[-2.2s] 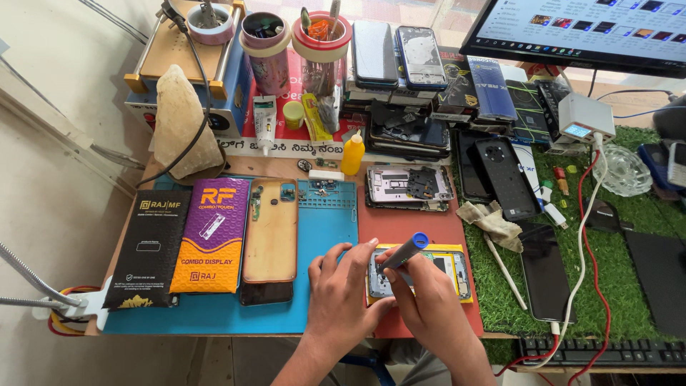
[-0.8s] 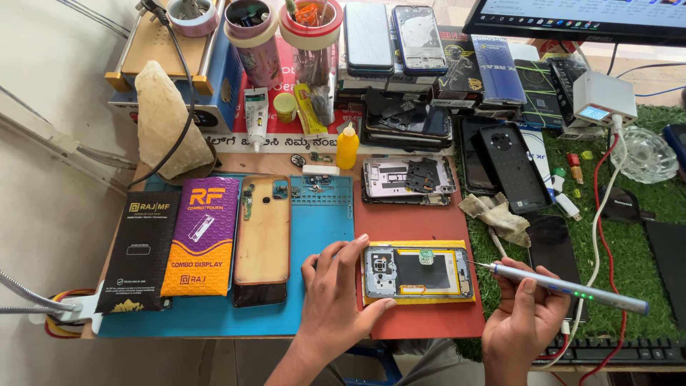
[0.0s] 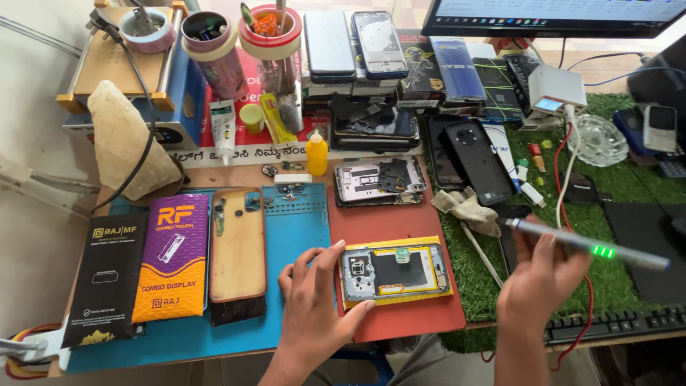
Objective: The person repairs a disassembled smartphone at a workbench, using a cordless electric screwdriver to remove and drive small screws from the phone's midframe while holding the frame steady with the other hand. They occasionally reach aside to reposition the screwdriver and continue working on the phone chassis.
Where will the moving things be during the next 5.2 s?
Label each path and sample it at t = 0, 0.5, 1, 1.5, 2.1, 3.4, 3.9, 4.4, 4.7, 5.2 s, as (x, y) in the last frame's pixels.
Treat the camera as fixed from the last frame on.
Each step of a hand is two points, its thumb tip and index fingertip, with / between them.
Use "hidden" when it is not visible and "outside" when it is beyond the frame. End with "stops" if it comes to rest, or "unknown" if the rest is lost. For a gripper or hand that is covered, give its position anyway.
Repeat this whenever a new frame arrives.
silver and blue electric screwdriver: (587, 243) (576, 174) (592, 196) (577, 183) (574, 182) (579, 183) (584, 194) (491, 244) (493, 249) (501, 256)
left hand: (370, 306)/(340, 243) (375, 306)/(340, 243) (376, 306)/(341, 244) (375, 306)/(342, 244) (376, 306)/(342, 244) (376, 306)/(342, 244) (377, 304)/(345, 245) (395, 280)/(387, 261) (394, 274)/(390, 264) (398, 277)/(393, 268)
right hand: (548, 235)/(562, 231) (539, 176)/(554, 173) (554, 190)/(567, 188) (541, 181)/(555, 180) (539, 179)/(554, 177) (541, 178)/(559, 176) (547, 189)/(559, 185) (468, 253)/(468, 232) (468, 258)/(467, 236) (472, 263)/(473, 242)

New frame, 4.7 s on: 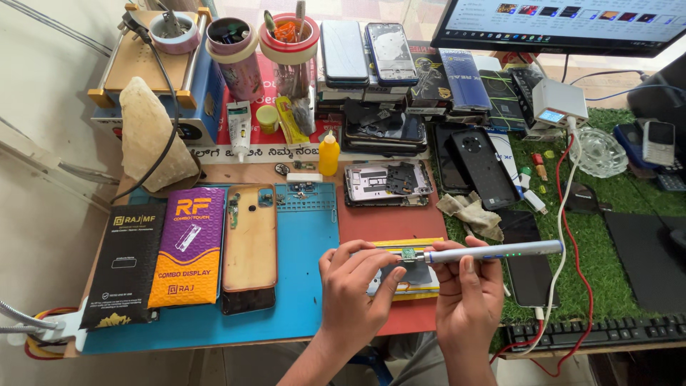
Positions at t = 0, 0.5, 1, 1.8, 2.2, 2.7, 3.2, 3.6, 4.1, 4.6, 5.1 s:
silver and blue electric screwdriver: (495, 251) (503, 258) (513, 264) (517, 273) (518, 275) (466, 249) (436, 238) (435, 237) (431, 235) (417, 225) (413, 220)
left hand: (399, 272)/(395, 262) (403, 275)/(399, 266) (401, 272)/(402, 267) (401, 272)/(401, 266) (401, 274)/(402, 264) (392, 293)/(357, 239) (395, 301)/(358, 238) unknown
right hand: (471, 259)/(470, 238) (475, 264)/(476, 244) (481, 271)/(482, 249) (474, 278)/(482, 252) (475, 280)/(483, 254) (427, 261)/(441, 233) (406, 250)/(420, 224) (404, 248)/(419, 223) (402, 248)/(414, 224) (396, 242)/(401, 227) (394, 240)/(399, 226)

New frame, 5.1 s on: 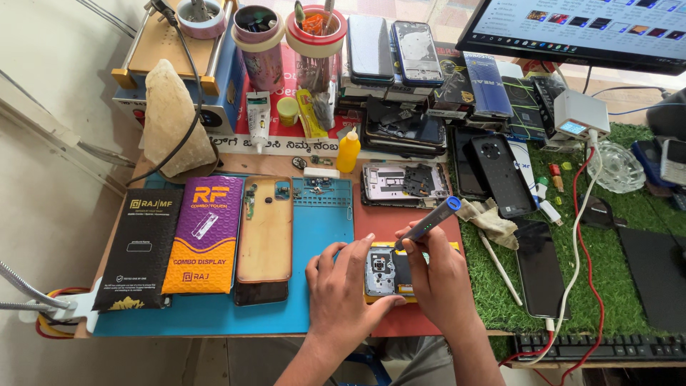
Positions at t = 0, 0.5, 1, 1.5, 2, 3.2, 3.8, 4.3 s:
silver and blue electric screwdriver: (428, 223) (439, 222) (612, 216) (592, 189) (584, 181) (443, 230) (434, 237) (434, 235)
left hand: (401, 301)/(368, 236) (401, 300)/(370, 239) (403, 302)/(376, 244) (400, 300)/(372, 242) (400, 302)/(370, 241) (388, 296)/(365, 246) stops
right hand: (407, 242)/(413, 229) (422, 238)/(423, 223) (576, 202)/(595, 205) (555, 182)/(578, 180) (550, 178)/(574, 174) (413, 249)/(431, 220) (406, 253)/(424, 227) (406, 252)/(423, 224)

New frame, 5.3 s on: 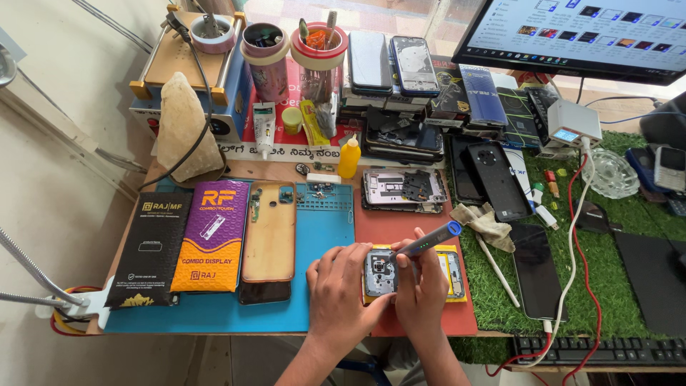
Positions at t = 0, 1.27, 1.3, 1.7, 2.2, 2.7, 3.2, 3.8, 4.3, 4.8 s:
silver and blue electric screwdriver: (429, 241) (417, 242) (417, 242) (417, 239) (511, 262) (543, 289) (537, 285) (591, 266) (562, 180) (524, 154)
right hand: (401, 256)/(412, 234) (399, 259)/(401, 237) (399, 259)/(401, 238) (400, 260)/(400, 241) (481, 269)/(487, 252) (515, 286)/(523, 272) (504, 282)/(517, 270) (552, 254)/(572, 251) (554, 184)/(552, 180) (512, 178)/(529, 168)

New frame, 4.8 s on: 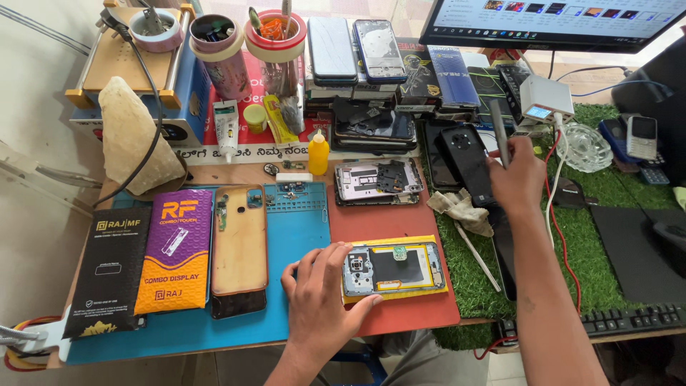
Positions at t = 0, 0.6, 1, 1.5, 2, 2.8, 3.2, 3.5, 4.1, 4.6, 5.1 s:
silver and blue electric screwdriver: (501, 134) (502, 135) (493, 140) (488, 144) (515, 134) (510, 175) (430, 262) (441, 269) (433, 277) (469, 265) (472, 272)
left hand: (376, 300)/(346, 246) (375, 300)/(346, 246) (376, 300)/(345, 245) (375, 300)/(345, 245) (376, 300)/(345, 245) (379, 300)/(357, 257) (386, 293)/(384, 284) (387, 295)/(390, 288) (389, 302)/(388, 292) (387, 290)/(384, 288) (389, 287)/(389, 282)
right hand: (490, 159)/(506, 148) (491, 161)/(503, 150) (492, 166)/(499, 154) (479, 169)/(492, 159) (498, 158)/(510, 158) (470, 211)/(484, 214) (397, 287)/(413, 287) (401, 292)/(423, 297) (399, 297)/(413, 302) (455, 272)/(444, 259) (461, 281)/(453, 267)

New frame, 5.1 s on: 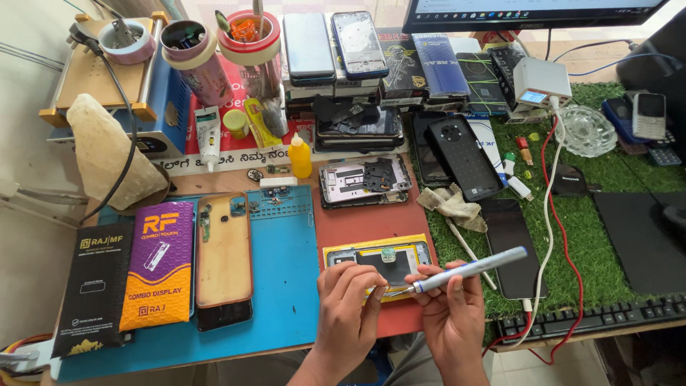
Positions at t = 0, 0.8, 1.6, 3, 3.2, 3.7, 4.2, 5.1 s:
silver and blue electric screwdriver: (469, 269) (477, 274) (477, 274) (478, 277) (478, 277) (515, 269) (528, 280) (518, 277)
left hand: (381, 289)/(380, 284) (384, 292)/(382, 287) (383, 294)/(381, 289) (385, 291)/(382, 287) (386, 292)/(383, 286) (403, 302)/(389, 272) stops
right hand: (458, 279)/(450, 264) (473, 277)/(456, 265) (470, 279)/(455, 265) (470, 282)/(456, 267) (470, 282)/(456, 267) (485, 267)/(489, 256) (493, 275)/(504, 268) (480, 269)/(488, 264)

